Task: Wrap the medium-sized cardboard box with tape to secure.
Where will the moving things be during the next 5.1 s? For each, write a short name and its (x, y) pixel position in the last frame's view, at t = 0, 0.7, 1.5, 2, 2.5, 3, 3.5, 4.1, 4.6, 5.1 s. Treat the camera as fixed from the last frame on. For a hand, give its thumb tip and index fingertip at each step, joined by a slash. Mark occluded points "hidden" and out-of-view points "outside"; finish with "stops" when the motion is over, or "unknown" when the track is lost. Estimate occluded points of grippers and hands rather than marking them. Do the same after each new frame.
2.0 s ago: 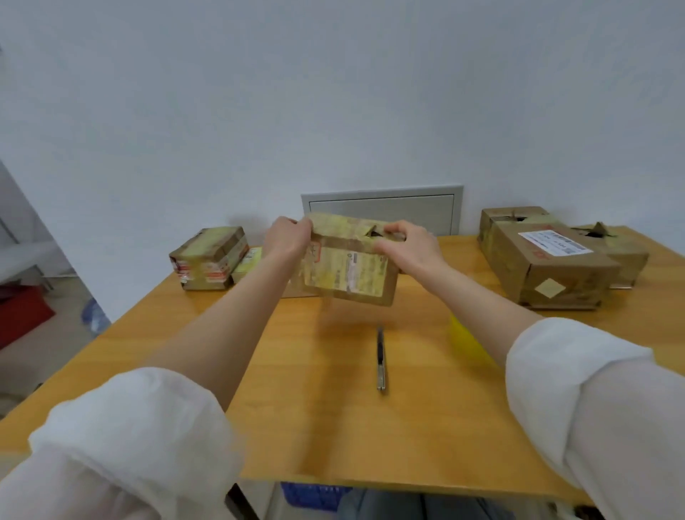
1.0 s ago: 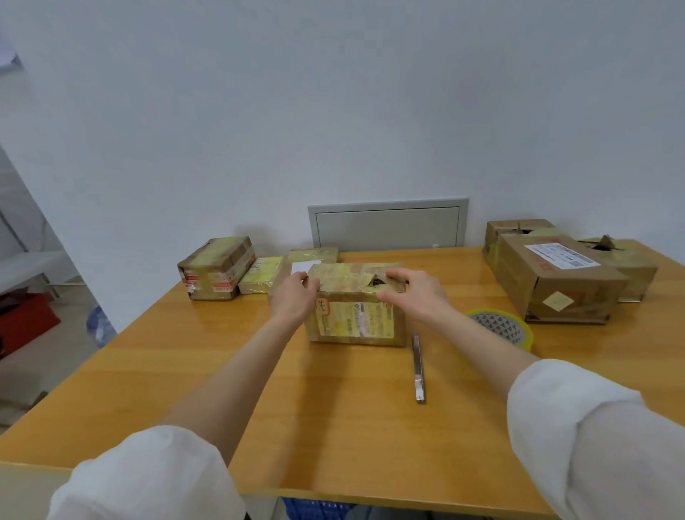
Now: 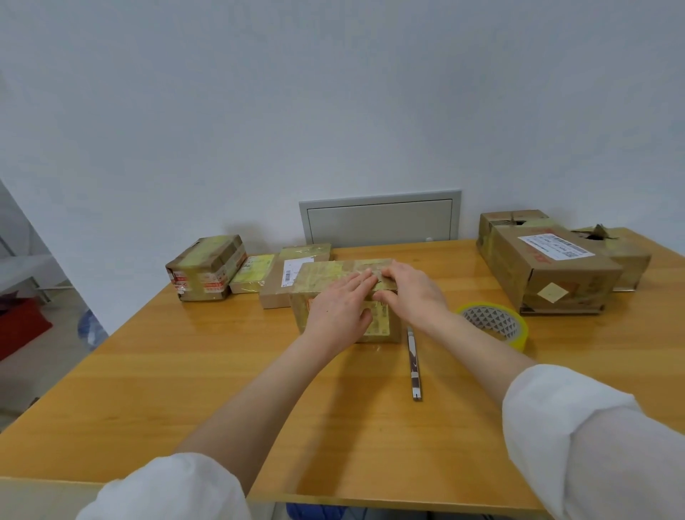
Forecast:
cardboard box with yellow label: (347, 301) (347, 302) (346, 307) (344, 308) (345, 308) (343, 309) (344, 311) (347, 310) (347, 316) (347, 316)
yellow tape roll: (492, 327) (492, 327) (492, 327) (492, 327) (492, 327) (492, 327) (492, 327) (496, 335) (448, 276) (420, 261)
left hand: (372, 298)/(377, 261) (375, 308)/(380, 263) (348, 293)/(351, 260) (358, 301)/(363, 262) (357, 307)/(363, 263) (358, 299)/(366, 266) (357, 300)/(368, 267) (367, 316)/(365, 263) (383, 291)/(360, 231) (374, 231)/(373, 239)
right hand: (370, 291)/(380, 269) (372, 290)/(378, 268) (375, 299)/(379, 265) (372, 297)/(362, 261) (377, 297)/(361, 265) (379, 300)/(381, 273) (382, 305)/(383, 271) (449, 333)/(464, 328) (421, 270)/(436, 281) (381, 235)/(404, 254)

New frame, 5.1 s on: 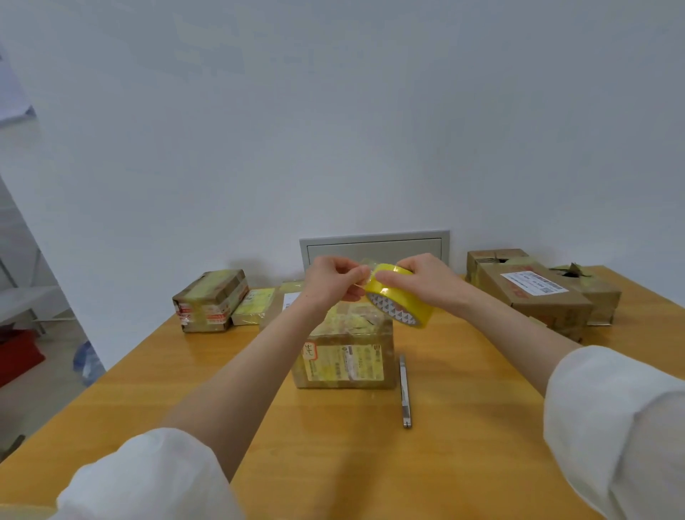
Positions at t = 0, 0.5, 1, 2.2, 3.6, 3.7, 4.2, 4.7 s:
yellow tape roll: (398, 295) (387, 295) (417, 306) (437, 336) (425, 329) (424, 325) (424, 343) (427, 343)
left hand: (366, 268)/(365, 275) (352, 263)/(352, 276) (319, 269)/(322, 280) (282, 319)/(282, 329) (368, 323)/(377, 300) (367, 318)/(378, 297) (354, 333)/(374, 303) (333, 341)/(349, 309)
right hand: (372, 272)/(393, 289) (371, 270)/(375, 278) (396, 267)/(400, 282) (389, 314)/(413, 322) (407, 329)/(406, 301) (407, 323)/(406, 295) (417, 335)/(430, 327) (424, 425)/(425, 431)

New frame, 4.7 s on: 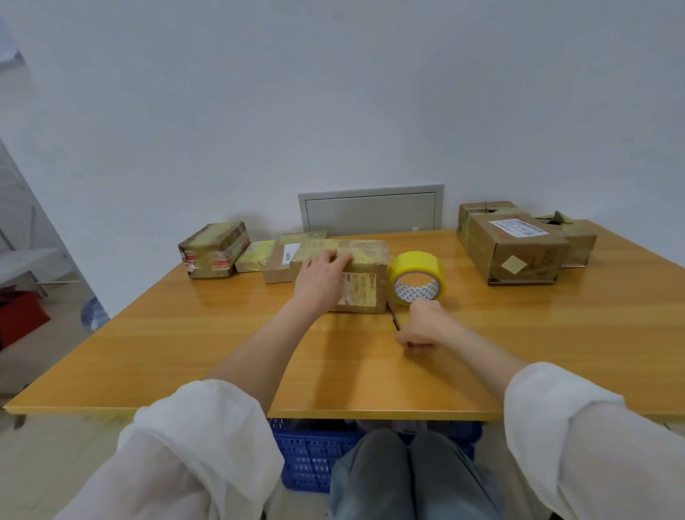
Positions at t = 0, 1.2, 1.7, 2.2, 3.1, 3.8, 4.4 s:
cardboard box with yellow label: (341, 278) (338, 276) (339, 274) (341, 279) (342, 277) (361, 263) (352, 266)
yellow tape roll: (416, 279) (416, 279) (416, 279) (414, 276) (414, 270) (438, 192) (414, 228)
metal utility knife: (397, 325) (259, 292) hidden hidden hidden hidden (255, 302)
left hand: (332, 275)/(347, 246) (263, 289)/(255, 300) (269, 271)/(263, 265) (317, 254)/(301, 252) (382, 287)/(391, 237) (356, 237)/(352, 213) (345, 237)/(345, 222)
right hand: (412, 341)/(413, 344) (321, 264)/(332, 244) (333, 260)/(333, 243) (404, 277)/(407, 247) (417, 277)/(414, 253) (418, 181)/(411, 159) (397, 212)/(390, 209)

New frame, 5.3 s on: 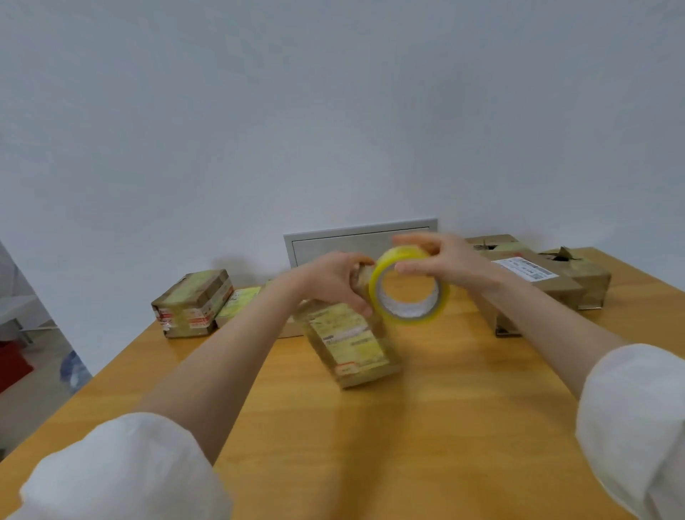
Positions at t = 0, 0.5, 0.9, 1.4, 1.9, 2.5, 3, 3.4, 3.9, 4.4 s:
cardboard box with yellow label: (347, 329) (355, 337) (337, 345) (336, 346) (337, 346) (340, 347) (340, 329) (320, 334) stops
yellow tape roll: (408, 285) (374, 283) (461, 300) (447, 348) (436, 354) (445, 343) (389, 257) (394, 310) (380, 324) (380, 323)
left hand: (371, 313)/(376, 261) (331, 327)/(326, 288) (310, 348)/(306, 306) (308, 348)/(302, 309) (380, 354)/(384, 303) (389, 345)/(394, 289) (336, 305)/(331, 267) (309, 313)/(312, 278) (342, 311)/(338, 266) (341, 324)/(360, 256)
right hand: (393, 266)/(388, 238) (366, 269)/(352, 249) (424, 289)/(415, 284) (416, 335)/(410, 331) (401, 343)/(396, 340) (430, 334)/(412, 312) (381, 231)/(371, 219) (370, 291)/(360, 283) (356, 304)/(346, 294) (355, 304)/(345, 293)

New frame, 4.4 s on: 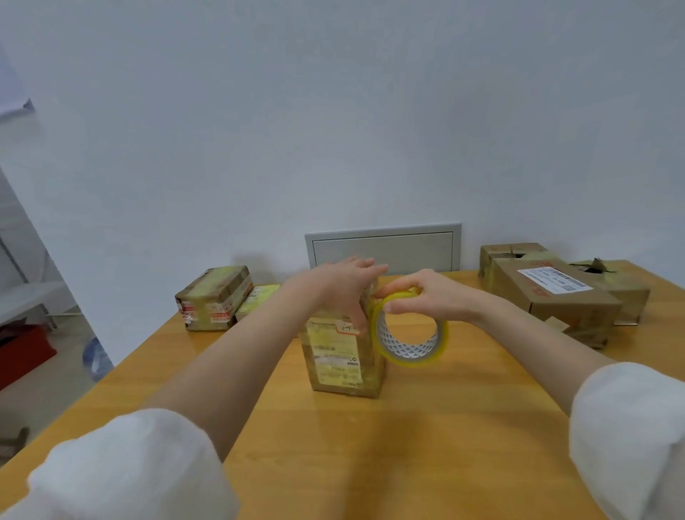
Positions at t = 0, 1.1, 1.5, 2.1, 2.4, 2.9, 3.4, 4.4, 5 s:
cardboard box with yellow label: (344, 338) (351, 343) (351, 344) (347, 344) (347, 344) (363, 324) (351, 333) (339, 336) (365, 324)
yellow tape roll: (409, 328) (436, 308) (460, 326) (442, 346) (438, 348) (428, 272) (449, 281) (414, 326) (418, 279)
left hand: (366, 327)/(386, 259) (324, 335)/(325, 293) (324, 334)/(325, 295) (398, 355)/(391, 302) (395, 348)/(391, 297) (398, 314)/(390, 255) (348, 311)/(332, 265) (382, 314)/(379, 267) (373, 307)/(374, 249)
right hand: (381, 307)/(371, 295) (411, 286)/(402, 281) (419, 311)/(410, 308) (405, 331)/(398, 326) (406, 333)/(398, 326) (423, 257)/(419, 227) (419, 257)/(409, 251) (386, 302)/(378, 294) (400, 259)/(396, 230)

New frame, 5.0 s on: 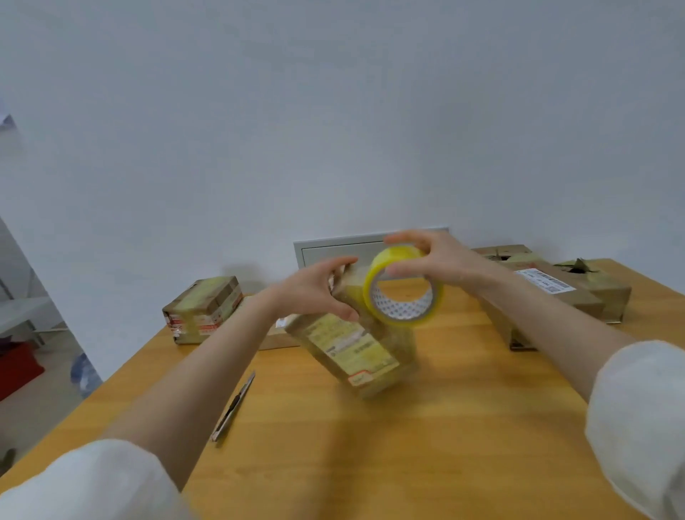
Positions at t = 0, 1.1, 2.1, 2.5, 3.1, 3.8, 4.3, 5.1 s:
cardboard box with yellow label: (352, 333) (344, 360) (332, 365) (336, 362) (361, 342) (335, 348) (333, 353) (371, 336)
yellow tape roll: (402, 286) (456, 340) (427, 363) (431, 369) (381, 262) (421, 311) (403, 328) (383, 267)
left hand: (359, 316)/(359, 258) (317, 356)/(308, 306) (383, 369)/(380, 317) (393, 372)/(394, 301) (369, 313)/(353, 264) (323, 322)/(320, 287) (372, 322)/(355, 277) (355, 323)/(340, 266)
right hand: (383, 268)/(380, 239) (415, 323)/(410, 321) (393, 351)/(390, 338) (398, 352)/(394, 335) (377, 244)/(378, 224) (395, 286)/(388, 282) (375, 305)/(369, 298) (384, 250)/(385, 215)

